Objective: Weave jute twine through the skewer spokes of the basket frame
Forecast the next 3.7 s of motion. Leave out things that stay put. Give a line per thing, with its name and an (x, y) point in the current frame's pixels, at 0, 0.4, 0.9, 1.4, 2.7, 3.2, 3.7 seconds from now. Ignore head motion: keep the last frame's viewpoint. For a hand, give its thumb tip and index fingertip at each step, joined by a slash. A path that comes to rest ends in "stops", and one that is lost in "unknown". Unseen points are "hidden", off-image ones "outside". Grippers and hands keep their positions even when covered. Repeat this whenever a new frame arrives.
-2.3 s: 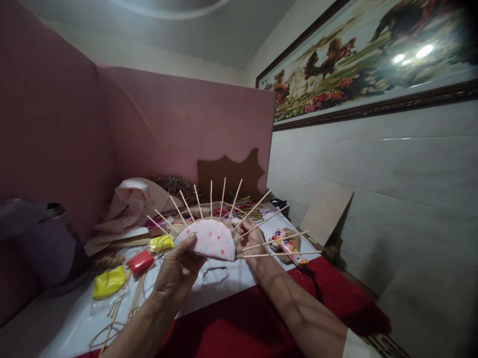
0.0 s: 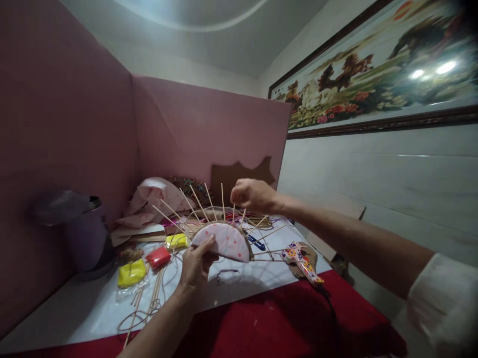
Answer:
semicircular pink basket frame with skewer spokes: (223, 241) (223, 239) (227, 245) (227, 243) (222, 242) (214, 233) (209, 230)
jute twine: (224, 208) (234, 205) (236, 202) (244, 206) (228, 207) (255, 215) (253, 217)
left hand: (215, 236)/(212, 238) (214, 235)/(212, 232) (214, 236)/(214, 230) (216, 236)/(215, 232) (216, 236)/(215, 235) (206, 233)/(203, 233) (200, 231)/(198, 228)
right hand: (239, 197)/(236, 199) (245, 180)/(242, 180) (250, 211)/(246, 207) (261, 202)/(264, 202) (238, 195)/(239, 198) (341, 160)/(343, 161) (297, 201)/(299, 205)

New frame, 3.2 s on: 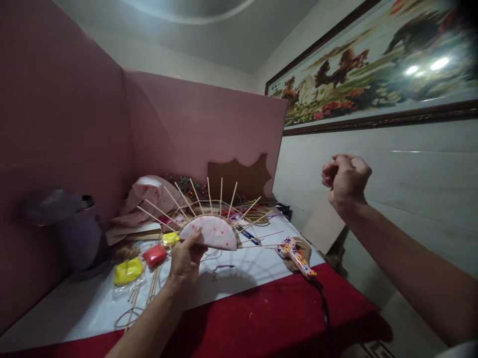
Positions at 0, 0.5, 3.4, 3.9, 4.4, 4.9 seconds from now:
right hand: (334, 157)/(336, 158) (291, 197)/(293, 202) (321, 200)/(318, 206) unknown

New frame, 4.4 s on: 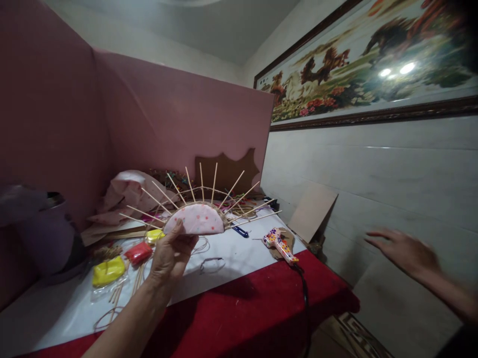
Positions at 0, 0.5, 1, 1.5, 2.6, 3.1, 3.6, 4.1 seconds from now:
semicircular pink basket frame with skewer spokes: (195, 219) (198, 220) (199, 220) (200, 222) (203, 224) (203, 224) (203, 224) (206, 226)
jute twine: (232, 200) (231, 202) (236, 201) (233, 201) (239, 203) (240, 204) (242, 205) (244, 206)
left hand: (183, 223)/(182, 220) (186, 224)/(185, 218) (186, 225)/(186, 219) (187, 225)/(187, 220) (191, 225)/(192, 216) (190, 225)/(190, 215) (191, 226)/(190, 220) (196, 227)/(194, 223)

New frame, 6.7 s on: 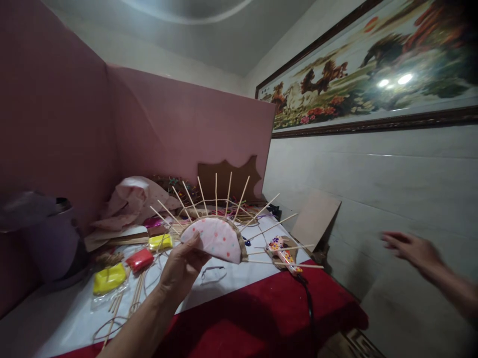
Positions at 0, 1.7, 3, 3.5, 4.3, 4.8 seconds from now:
semicircular pink basket frame with skewer spokes: (214, 238) (212, 229) (230, 220) (234, 216) (233, 222) (236, 221)
jute twine: (246, 211) (246, 211) (194, 225) (193, 223) (200, 227) (200, 227)
left hand: (200, 235)/(202, 228) (200, 233)/(199, 230) (195, 233)/(197, 245) (179, 233)/(184, 230) (198, 236)/(198, 230) (191, 230)/(191, 233)
right hand: (371, 219)/(362, 217) (323, 283)/(320, 279) (234, 222)/(232, 223) (238, 219)/(238, 220) stops

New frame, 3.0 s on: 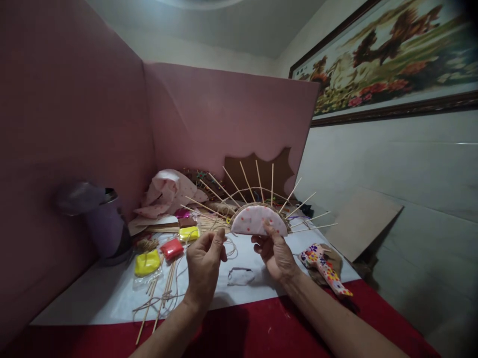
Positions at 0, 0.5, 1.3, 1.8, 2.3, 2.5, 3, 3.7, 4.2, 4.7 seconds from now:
semicircular pink basket frame with skewer spokes: (259, 220) (265, 216) (263, 222) (266, 221) (268, 218) (266, 218) (263, 222) (287, 229) (292, 222) (291, 219)
jute twine: (222, 223) (220, 220) (227, 225) (228, 225) (230, 223) (227, 222) (230, 227) (236, 234) (242, 232) (233, 233)
left hand: (222, 231)/(224, 245) (207, 230)/(211, 227) (225, 235)/(226, 229) (219, 228)/(219, 231) (229, 230)/(226, 226) (229, 229)/(223, 223) (238, 235)/(237, 240) (243, 241)/(238, 255) (240, 240)/(240, 238) (224, 230)/(223, 224)
right hand: (264, 223)/(262, 223) (269, 220)/(269, 221) (269, 223)/(267, 223) (272, 222)/(271, 223) (275, 220)/(274, 222) (274, 220)/(272, 223) (266, 225)/(263, 227) (258, 230)/(253, 228) (267, 226)/(261, 224) (270, 228)/(261, 226)

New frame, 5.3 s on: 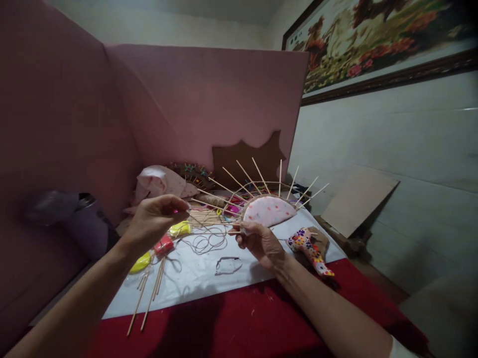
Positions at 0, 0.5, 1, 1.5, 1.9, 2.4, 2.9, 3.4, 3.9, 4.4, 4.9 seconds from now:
semicircular pink basket frame with skewer spokes: (267, 210) (266, 210) (262, 213) (261, 213) (260, 213) (260, 213) (259, 213) (257, 214) (253, 216) (253, 214) (258, 213)
left hand: (192, 216)/(188, 210) (205, 217)/(203, 214) (219, 208)/(216, 210) (216, 211)/(213, 214) (208, 213)/(203, 217) (190, 216)/(179, 222) (192, 212)/(183, 220) (188, 216)/(180, 217) (207, 207)/(201, 209) (191, 204)/(191, 200) (183, 207)/(184, 202)
right hand: (245, 225)/(236, 226) (248, 226)/(238, 228) (244, 233)/(233, 235) (244, 233)/(233, 236) (242, 236)/(231, 239) (241, 234)/(231, 237) (240, 235)/(230, 238) (238, 236)/(228, 240) (234, 242)/(226, 247) (236, 240)/(227, 247) (243, 236)/(233, 240)

